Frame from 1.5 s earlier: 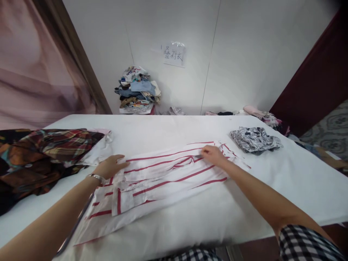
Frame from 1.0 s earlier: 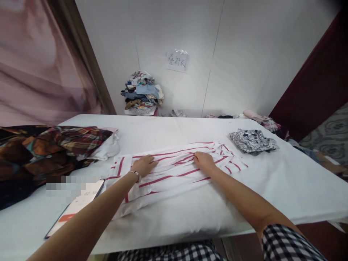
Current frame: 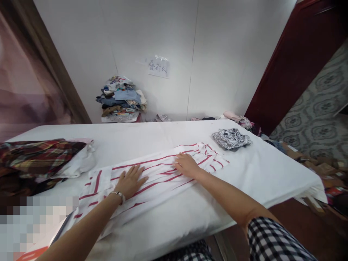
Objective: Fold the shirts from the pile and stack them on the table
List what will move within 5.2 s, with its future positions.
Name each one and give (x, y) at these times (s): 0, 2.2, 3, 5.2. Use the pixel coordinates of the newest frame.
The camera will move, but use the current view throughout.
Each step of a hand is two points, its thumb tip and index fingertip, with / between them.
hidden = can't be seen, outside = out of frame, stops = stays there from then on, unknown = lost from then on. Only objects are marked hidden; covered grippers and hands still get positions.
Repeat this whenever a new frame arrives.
white shirt with red stripes: (158, 178) (174, 175) (181, 166) (181, 174)
right hand: (173, 164)/(175, 166) (165, 177)/(162, 170) (160, 184)/(154, 176) (194, 177)/(192, 182)

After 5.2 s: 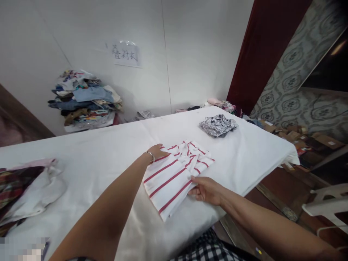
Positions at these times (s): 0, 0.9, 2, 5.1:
white shirt with red stripes: (175, 174) (158, 181) (157, 192) hidden
left hand: (169, 153)/(163, 145) (132, 213)/(135, 190) (154, 211)/(159, 199) (148, 241)/(149, 230)
right hand: (189, 175)/(188, 180) (187, 181)/(184, 182) (182, 201)/(181, 198) (139, 218)/(131, 212)

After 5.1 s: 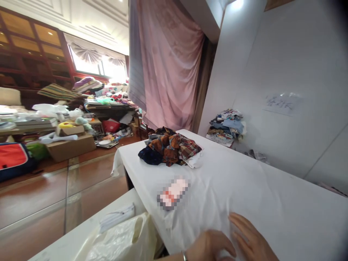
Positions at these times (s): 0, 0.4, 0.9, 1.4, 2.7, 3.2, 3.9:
red and brown plaid shirt: (188, 147) (188, 147) (190, 145) (196, 139) (280, 214) (279, 221) (257, 208)
left hand: outside (189, 166)/(191, 162) (191, 150)/(185, 147) (202, 131)/(199, 130) (239, 186)/(231, 179) (256, 220)/(254, 206) (244, 188)/(243, 181)
right hand: (235, 238)/(229, 222) (233, 239)/(229, 223) (233, 237)/(229, 222) (235, 232)/(230, 221) outside outside outside

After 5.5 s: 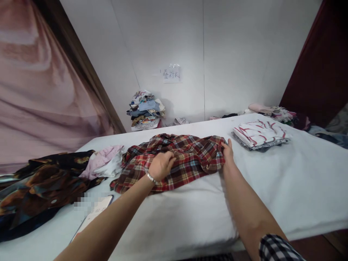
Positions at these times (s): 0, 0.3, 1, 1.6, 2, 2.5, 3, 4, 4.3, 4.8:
red and brown plaid shirt: (174, 161) (170, 168) (168, 170) (165, 174) (166, 177) (164, 168) (164, 167) (166, 168) (172, 168) (180, 164)
left hand: (174, 160)/(174, 161) (186, 214)/(189, 212) (154, 204)/(157, 208) (149, 215)/(156, 210) (147, 223)/(153, 215) (140, 189)/(138, 199) (140, 179)/(143, 176) (143, 180)/(144, 177) (143, 160)/(138, 157) (143, 143)/(143, 145)

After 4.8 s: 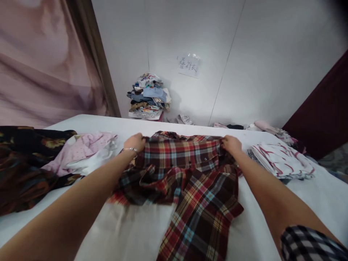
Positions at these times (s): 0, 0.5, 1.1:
left hand: (144, 139)/(143, 140) (170, 162)/(169, 159) (172, 197)/(170, 198)
right hand: (222, 143)/(222, 142) (227, 171)/(221, 168) (220, 207)/(220, 184)

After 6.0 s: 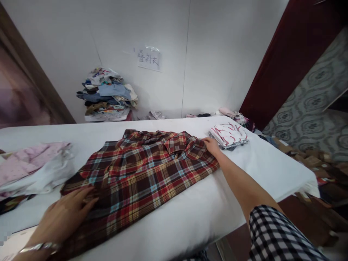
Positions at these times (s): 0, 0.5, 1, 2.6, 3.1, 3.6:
red and brown plaid shirt: (147, 174) (146, 172) (148, 174) (165, 172) (145, 176) (140, 177)
right hand: (206, 142)/(203, 141) (216, 153)/(214, 153) (217, 150)/(214, 148) (209, 167)/(207, 161) (208, 160)/(205, 158) (180, 139)/(182, 134)

